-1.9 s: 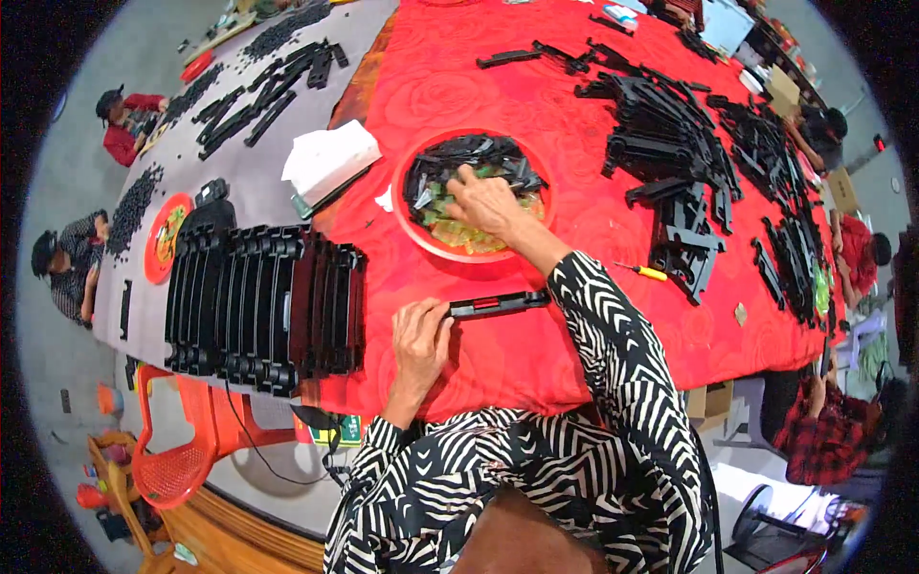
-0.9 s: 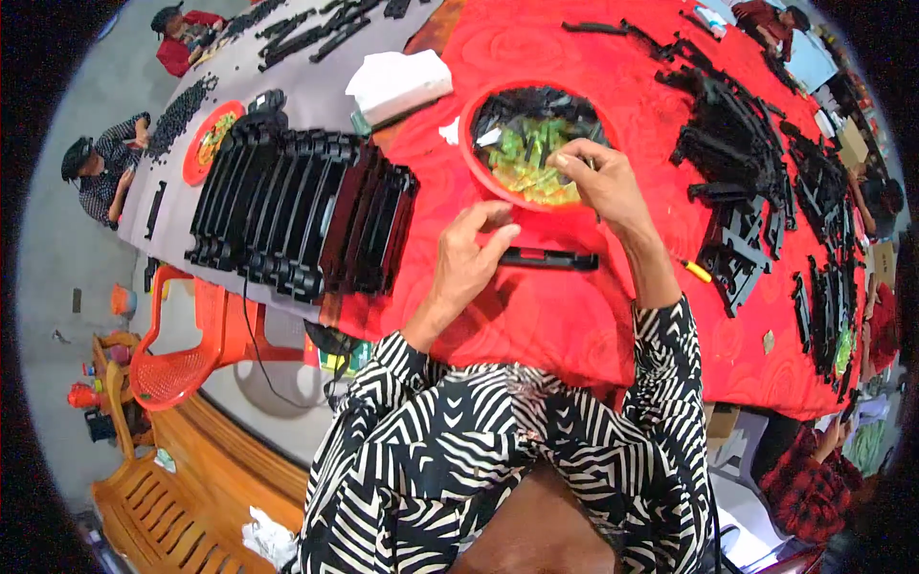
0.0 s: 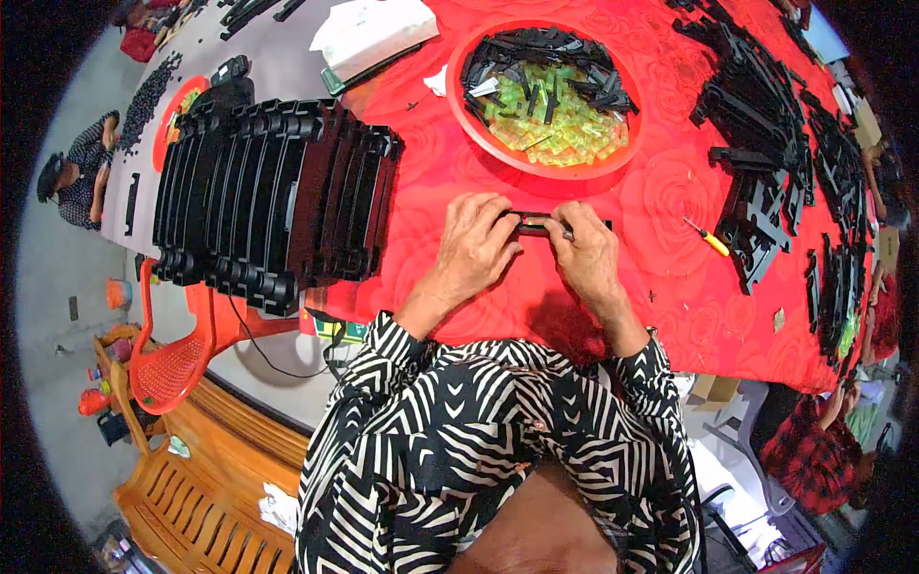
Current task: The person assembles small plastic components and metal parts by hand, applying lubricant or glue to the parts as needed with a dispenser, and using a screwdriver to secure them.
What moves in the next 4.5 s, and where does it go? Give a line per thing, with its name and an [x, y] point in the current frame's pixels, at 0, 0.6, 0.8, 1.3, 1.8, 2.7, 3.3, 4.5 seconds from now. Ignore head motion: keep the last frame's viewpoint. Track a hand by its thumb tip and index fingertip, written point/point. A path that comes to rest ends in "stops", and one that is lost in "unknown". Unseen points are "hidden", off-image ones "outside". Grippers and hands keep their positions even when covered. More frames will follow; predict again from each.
screwdriver with gray wrapped handle: [567, 232] [567, 223] [577, 224] [583, 221] [577, 212] [550, 208] [536, 212] [594, 209]
left hand: [515, 247]/[513, 219] [531, 242]/[533, 221] [525, 237]/[531, 223] [525, 239]/[521, 224] [525, 240]/[531, 222] [516, 234]/[516, 208] [516, 233]/[511, 210] [516, 226]/[521, 213]
right hand: [552, 222]/[560, 218] [550, 231]/[552, 222] [556, 237]/[560, 219] [563, 237]/[563, 220] [601, 183]/[569, 191] [567, 177]/[540, 190] [550, 181]/[526, 193] [624, 182]/[592, 183]

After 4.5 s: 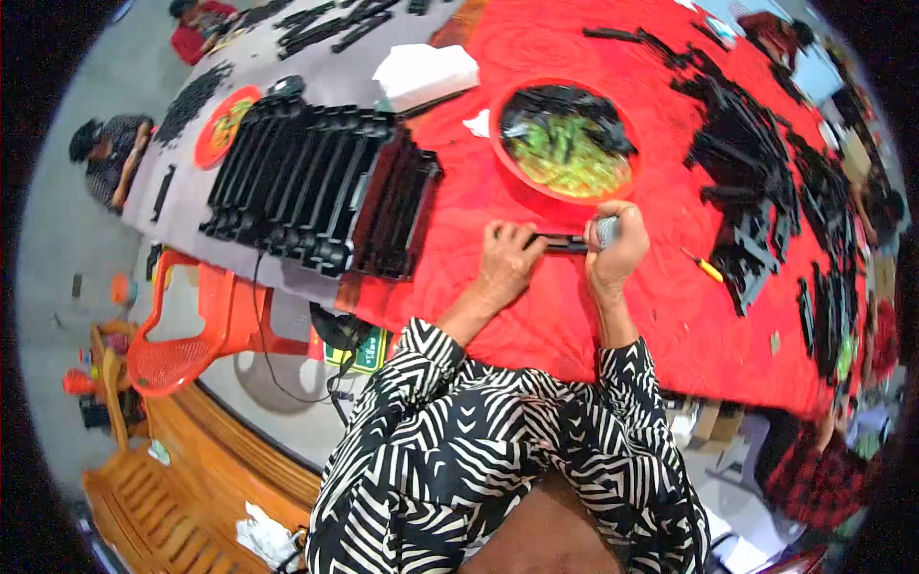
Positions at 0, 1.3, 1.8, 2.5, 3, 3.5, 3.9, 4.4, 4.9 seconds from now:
screwdriver with gray wrapped handle: [606, 231] hidden [588, 252] [608, 278] [588, 250] [586, 251] [586, 255] [595, 260] [609, 290]
small flat black strip: hidden [557, 180] [560, 249] [567, 274] [551, 248] stops
left hand: [536, 255]/[542, 243] [533, 260]/[531, 249] [548, 256]/[544, 237] [549, 266]/[552, 275] [529, 262]/[526, 246] [532, 245]/[527, 236] [539, 251]/[535, 239] stops
right hand: [630, 208]/[604, 209] [568, 180]/[567, 171] [579, 253]/[579, 247] [582, 274]/[590, 267] [570, 240]/[578, 249] [574, 240]/[581, 247] [576, 243]/[582, 251] [584, 248]/[590, 243] [564, 269]/[568, 251]

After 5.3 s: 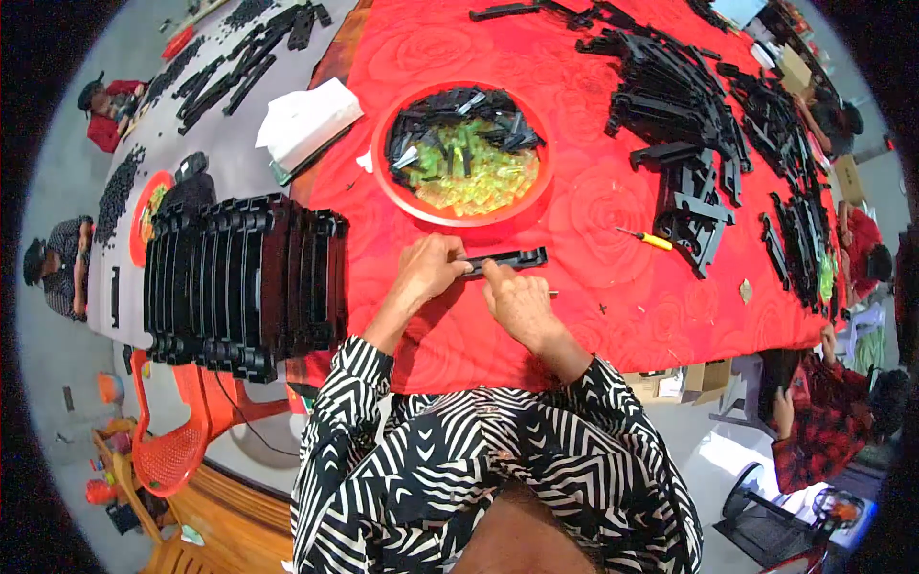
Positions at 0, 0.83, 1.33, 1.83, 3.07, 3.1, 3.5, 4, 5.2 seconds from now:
screwdriver with gray wrapped handle: [543, 291] [538, 263] [535, 243] [516, 244] [493, 255] [494, 257] [495, 248] [497, 294] [532, 234]
left hand: [467, 267]/[455, 262] [484, 260]/[467, 260] [483, 263]/[472, 263] [484, 264]/[472, 263] [483, 260]/[479, 258] [483, 260]/[479, 259] [485, 253]/[478, 257] [483, 272]/[474, 279] [458, 291]/[457, 266]
right hand: [488, 285]/[494, 273] [500, 280]/[500, 262] [547, 224]/[527, 216] [525, 228]/[505, 223] [501, 242]/[481, 245] [502, 245]/[482, 247] [505, 231]/[484, 235] [489, 304]/[502, 271] [537, 244]/[522, 229]

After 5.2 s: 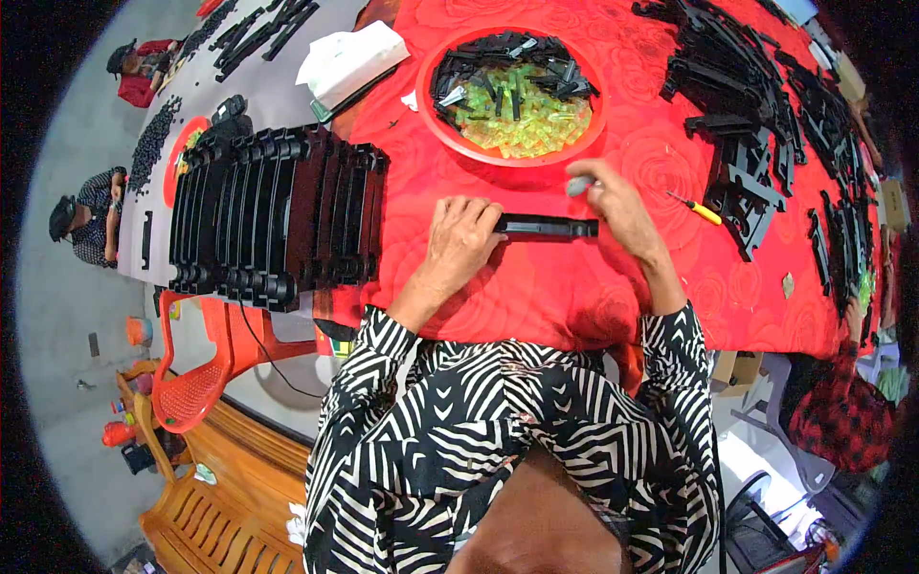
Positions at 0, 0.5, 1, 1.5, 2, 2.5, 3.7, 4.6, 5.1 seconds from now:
screwdriver with gray wrapped handle: [580, 185] [584, 225] [561, 222] [551, 229] [567, 211] [548, 220] [558, 213] [547, 213] [544, 217]
left hand: [498, 237]/[499, 210] [528, 249]/[527, 222] [528, 242]/[523, 232] [528, 244]/[525, 237] [531, 238]/[525, 233] [526, 242]/[529, 235] [533, 238]/[524, 229] stops
right hand: [584, 196]/[570, 178] [610, 198]/[574, 193] [580, 203]/[549, 191] [569, 206]/[543, 208] [585, 184]/[561, 188] [562, 198]/[537, 203] [577, 190]/[549, 189] [555, 192]/[532, 198] [552, 197]/[531, 202]

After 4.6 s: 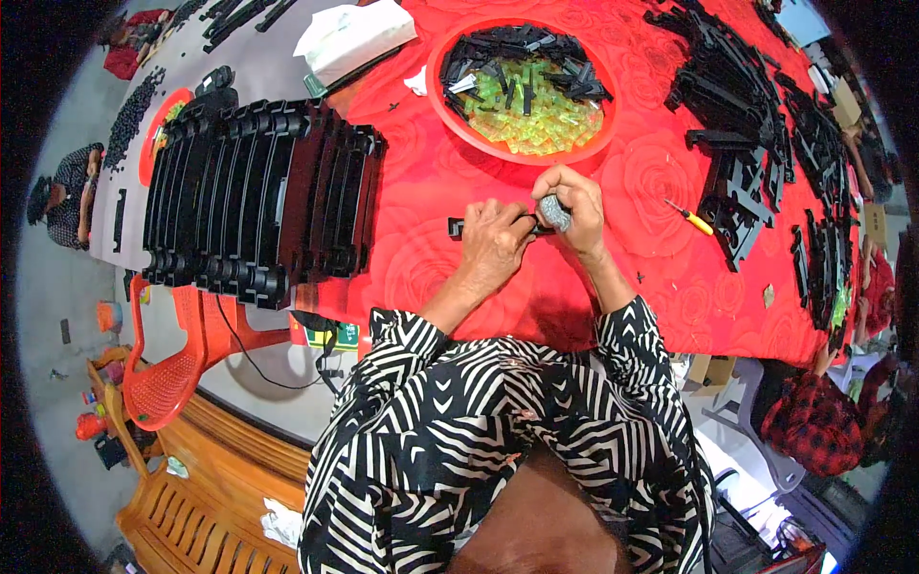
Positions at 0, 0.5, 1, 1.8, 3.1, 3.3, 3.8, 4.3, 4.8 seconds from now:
screwdriver with gray wrapped handle: [553, 214] [549, 217] [578, 232] [561, 228] [570, 249] [553, 247] [562, 245] [570, 253] [609, 250]
right hand: [563, 193]/[538, 197] [560, 197]/[537, 201] [603, 211]/[578, 205] [578, 208]/[551, 204] [558, 243]/[555, 228] [545, 247]/[541, 228] [551, 251]/[538, 237] [557, 246]/[549, 232] [607, 235]/[604, 217]

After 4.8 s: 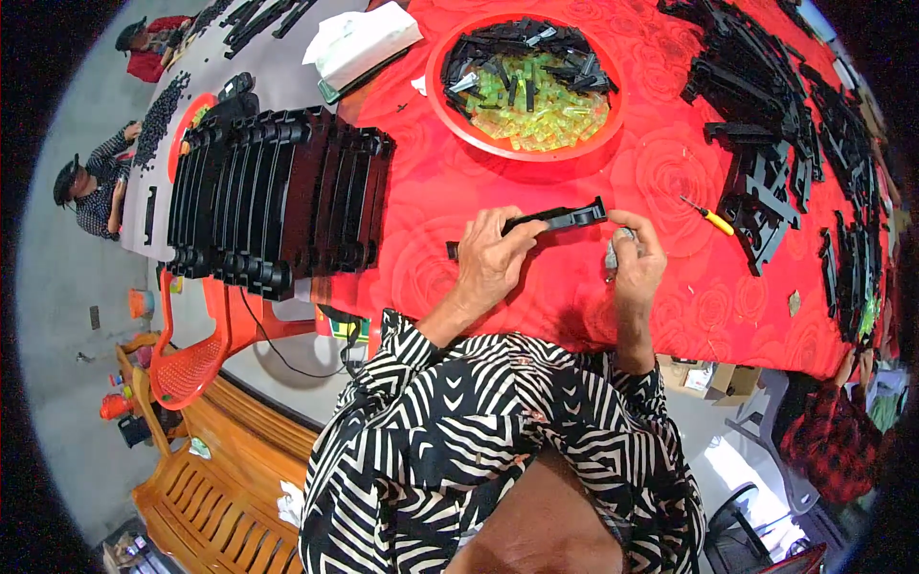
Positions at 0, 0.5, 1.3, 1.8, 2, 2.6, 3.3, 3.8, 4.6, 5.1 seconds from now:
long black plastic housing: [528, 227] [513, 228] [514, 233] [513, 230] [517, 231] [529, 227] [531, 229] [539, 213] stops
screwdriver with gray wrapped handle: [617, 250] [602, 248] [556, 259] [571, 235] [565, 231] [565, 219] [561, 228] [574, 211] [576, 232] [576, 231]
left hand: [529, 244]/[539, 226] [516, 236]/[526, 225] [512, 242]/[516, 227] [510, 243]/[512, 225] [512, 243]/[507, 224] [519, 229]/[510, 216] [526, 237]/[516, 232] [538, 213]/[519, 215] [550, 211]/[525, 230] [551, 205]/[525, 231]
right hand: [615, 233]/[612, 215] [595, 233]/[588, 222] [547, 254]/[537, 234] [558, 224]/[551, 222] [545, 226]/[544, 229] [550, 219]/[554, 220] [550, 222]/[552, 223] [558, 204]/[561, 206] [571, 202]/[560, 208] [572, 205]/[560, 206]

